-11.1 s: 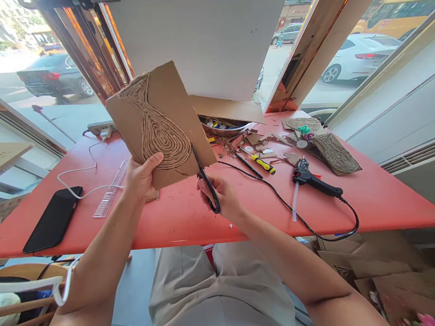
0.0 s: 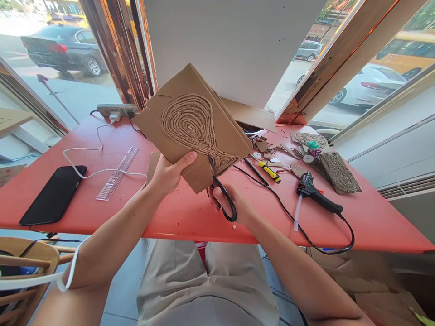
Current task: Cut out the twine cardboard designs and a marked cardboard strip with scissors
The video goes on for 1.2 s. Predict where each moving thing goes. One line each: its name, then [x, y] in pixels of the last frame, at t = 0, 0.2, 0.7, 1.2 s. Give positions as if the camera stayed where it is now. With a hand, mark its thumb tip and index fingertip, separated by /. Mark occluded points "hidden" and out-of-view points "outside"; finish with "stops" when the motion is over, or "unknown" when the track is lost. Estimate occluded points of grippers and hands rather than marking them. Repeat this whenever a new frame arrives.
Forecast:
cardboard with twine vase design: [193, 129] [194, 132] [191, 132] [209, 152]
black scissors: [220, 189] [219, 190] [246, 217] [255, 152]
left hand: [198, 152]/[191, 134] [198, 153]/[191, 138] [193, 151]/[187, 141] [205, 168]/[203, 156]
right hand: [212, 187]/[214, 201] [219, 189]/[213, 205] [228, 214]/[238, 221] [227, 151]/[229, 155]

